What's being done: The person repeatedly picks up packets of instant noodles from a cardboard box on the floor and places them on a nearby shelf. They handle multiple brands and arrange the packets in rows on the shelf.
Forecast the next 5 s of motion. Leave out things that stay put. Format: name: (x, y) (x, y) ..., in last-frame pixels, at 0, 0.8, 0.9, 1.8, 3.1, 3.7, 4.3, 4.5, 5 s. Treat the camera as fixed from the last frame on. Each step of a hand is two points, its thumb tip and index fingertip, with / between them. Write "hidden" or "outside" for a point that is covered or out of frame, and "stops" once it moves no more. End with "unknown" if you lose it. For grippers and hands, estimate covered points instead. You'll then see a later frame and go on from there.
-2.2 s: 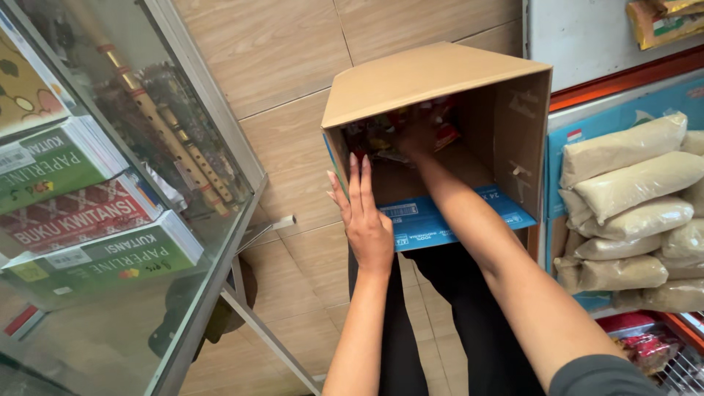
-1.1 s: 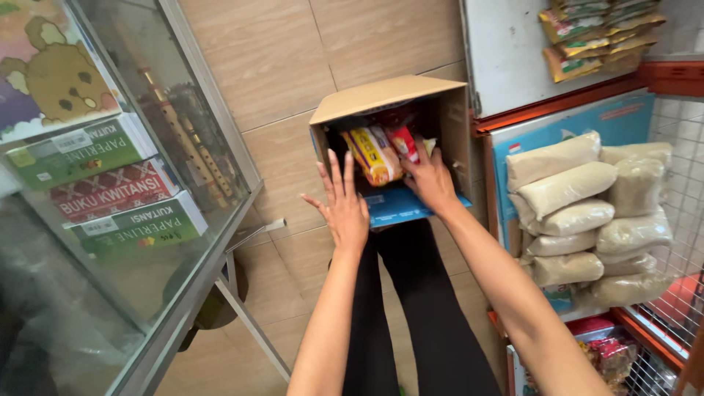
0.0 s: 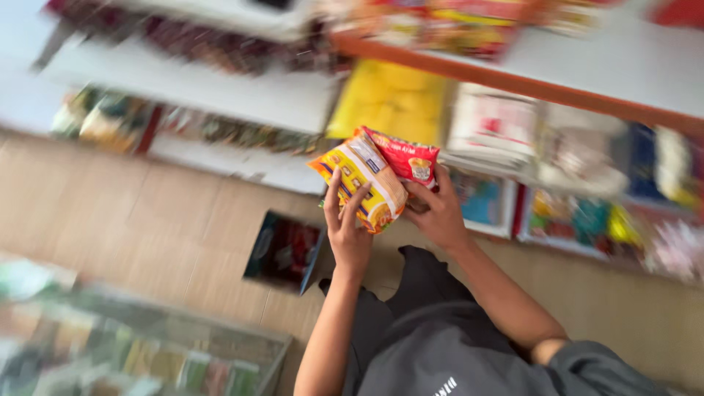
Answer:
orange Mie Sedaap noodle packet: hidden hidden hidden outside (687, 91) (625, 34) (570, 17) (589, 16) (589, 16)
beige and red Mie Sedaap noodle packet: (361, 183) outside outside outside stops
red and yellow Sarimi noodle packet: (407, 158) outside outside outside stops
left hand: (374, 209)/(369, 187) outside outside outside (630, 114)/(614, 90) (575, 91)/(539, 47) (567, 100)/(557, 79) (586, 102)/(579, 82) (593, 105)/(592, 87)
right hand: (399, 211)/(406, 186) outside outside outside (674, 124)/(690, 95) (611, 66)/(616, 53) (556, 41)/(598, 17) (566, 38)/(628, 11) outside

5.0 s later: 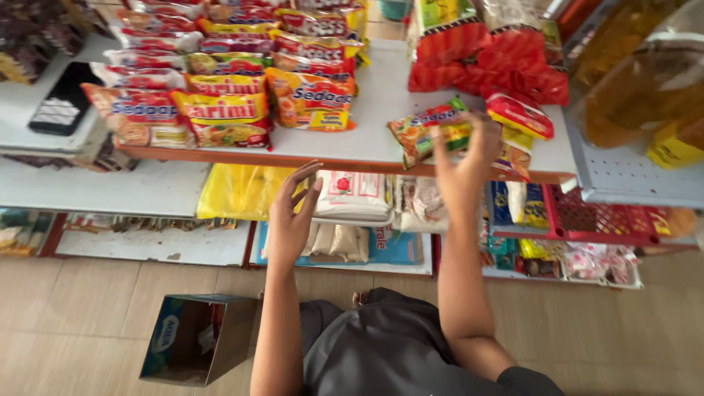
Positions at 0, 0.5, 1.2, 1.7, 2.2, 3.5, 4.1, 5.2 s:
green Mie Sedaap noodle packet: (429, 131) (428, 134) (371, 149) (356, 165) (347, 166) (355, 175) (445, 165) (437, 161)
pair of yellow Sarimi noodle packets: (224, 111) (224, 111) (224, 111) (224, 111) (224, 111) (233, 133) (325, 133) (321, 129)
left hand: (318, 183)/(318, 166) (377, 190)/(374, 170) (340, 181)/(345, 168) (334, 194)/(324, 169) (309, 189)/(305, 169) (239, 154)/(239, 104) (319, 152)/(333, 100) (320, 157)/(335, 100)
right hand: (433, 131)/(460, 116) (460, 138)/(468, 139) (416, 153)/(420, 153) (398, 165)/(391, 158) (395, 164)/(392, 159) (364, 181)/(378, 171) (462, 177)/(478, 168) (453, 171)/(464, 163)

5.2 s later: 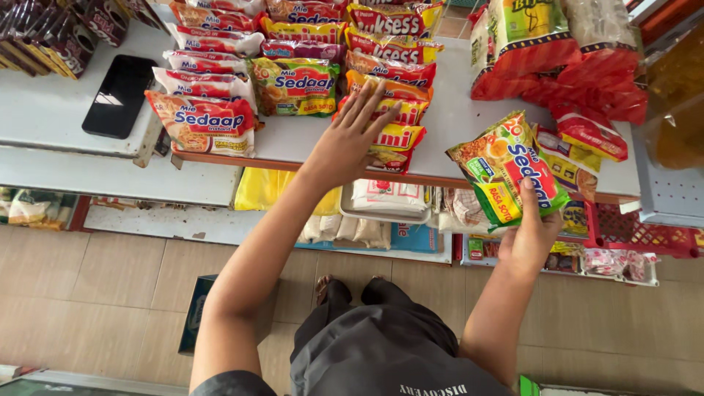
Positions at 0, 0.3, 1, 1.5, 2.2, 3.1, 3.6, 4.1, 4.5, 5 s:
green Mie Sedaap noodle packet: (507, 171) (500, 152) (461, 56) (465, 44) (328, 70) (279, 93) (277, 93) (282, 93) (287, 95) (282, 100)
left hand: (375, 159)/(400, 101) (390, 170)/(399, 100) (395, 165)/(395, 97) (399, 167)/(393, 96) (287, 149)/(224, 115) (250, 159)/(197, 123) (254, 157)/(208, 124) (255, 160)/(206, 125) (259, 161)/(212, 125) (272, 173)/(218, 141)
right hand: (528, 184)/(537, 174) (509, 164)/(523, 161) (448, 74)/(469, 72) (458, 57)/(475, 55) (338, 91)/(366, 77) (293, 123)/(279, 70) (284, 116)/(257, 79) (291, 121)/(265, 86) (303, 125)/(266, 84) (267, 178)/(263, 136)

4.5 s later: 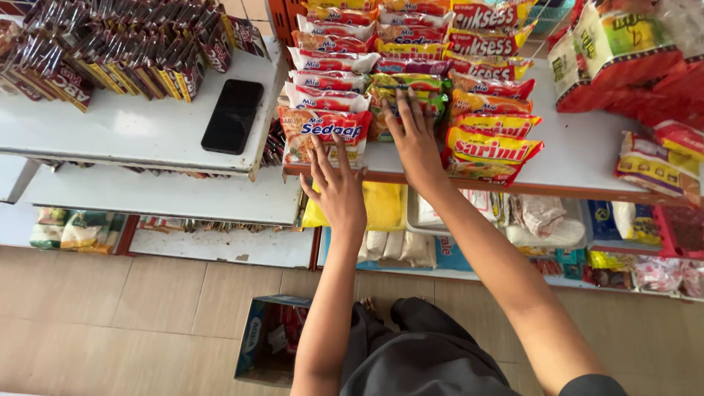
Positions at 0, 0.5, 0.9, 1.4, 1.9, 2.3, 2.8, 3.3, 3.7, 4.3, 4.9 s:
beige and red Mie Sedaap noodle packet: (658, 168) (658, 168) (658, 168) (658, 168) (663, 161) (642, 157) (588, 163) (482, 186) (442, 153) (396, 138) (396, 136)
left hand: (366, 171)/(336, 138) (400, 177)/(369, 147) (585, 200)/(601, 171) (648, 194)/(632, 140) (667, 183)/(629, 135) (634, 162)/(609, 132) (562, 164)/(550, 162) (443, 185)/(443, 177) (337, 173)/(339, 165) (339, 175)/(329, 148) (348, 176)/(342, 153)
right hand: (406, 138)/(383, 101) (394, 182)/(410, 142) (667, 203)/(700, 189) outside (689, 182)/outside outside/(696, 161) (640, 160)/(620, 161) (501, 195)/(501, 171) (450, 167)/(471, 143) (402, 147)/(406, 116) (375, 153)/(387, 106)

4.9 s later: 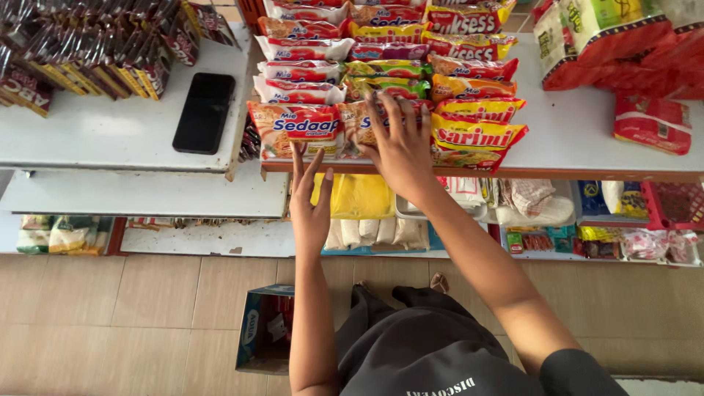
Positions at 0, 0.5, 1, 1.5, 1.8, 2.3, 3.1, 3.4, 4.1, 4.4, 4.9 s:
beige and red Mie Sedaap noodle packet: (380, 128) (387, 131) (431, 130) (431, 130) (431, 130) (431, 130) (431, 130) (431, 130) (431, 130) (431, 130) (411, 124)
red and yellow Sarimi noodle packet: (652, 122) (652, 122) (652, 122) (652, 122) (643, 119) (632, 124) (442, 196) (452, 199) (481, 214) (486, 196) (475, 199)
left hand: (331, 174)/(324, 150) (368, 171)/(371, 151) (462, 177)/(451, 149) (511, 168)/(495, 136) (558, 182)/(558, 152) (549, 187)/(554, 165) (418, 212)/(418, 199) (406, 217)/(404, 201) (462, 209)/(446, 195) (434, 178)/(423, 146) (386, 143)/(422, 92)
right hand: (360, 146)/(368, 96) (367, 153)/(388, 99) (470, 168)/(533, 123) (525, 162)/(572, 125) (624, 152)/(690, 114) (641, 131)/(666, 116) (494, 184)/(470, 181) (489, 200)/(476, 180) (506, 225)/(501, 178) (505, 214)/(511, 179) (490, 217)/(498, 182)

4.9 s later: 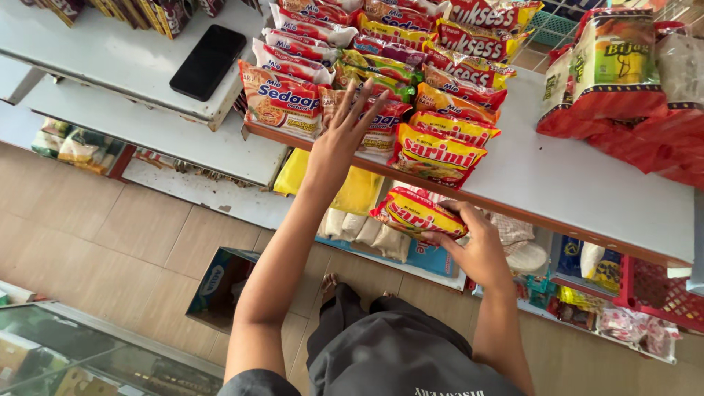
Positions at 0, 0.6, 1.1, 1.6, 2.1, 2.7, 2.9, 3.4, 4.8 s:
beige and red Mie Sedaap noodle packet: (365, 119) (370, 112) (366, 107) (364, 93) stops
red and yellow Sarimi noodle packet: (419, 215) (413, 213) (418, 209) (416, 149) (357, 123) (352, 124) (349, 121) (353, 128) (353, 128)
left hand: (348, 135)/(386, 91) (354, 129)/(394, 94) (342, 121)/(386, 88) (332, 111)/(340, 74) (298, 114)/(295, 75) (305, 110)/(291, 72) (312, 120)/(286, 70) (343, 141)/(333, 94) (427, 183)/(445, 99)
right hand: (426, 236)/(445, 203) (418, 234)/(436, 204) (421, 228)/(442, 202) (421, 172)/(447, 150) (361, 133)/(369, 97) (347, 135)/(357, 92) (349, 133)/(355, 88) (411, 151)/(493, 134) (435, 160)/(532, 108)

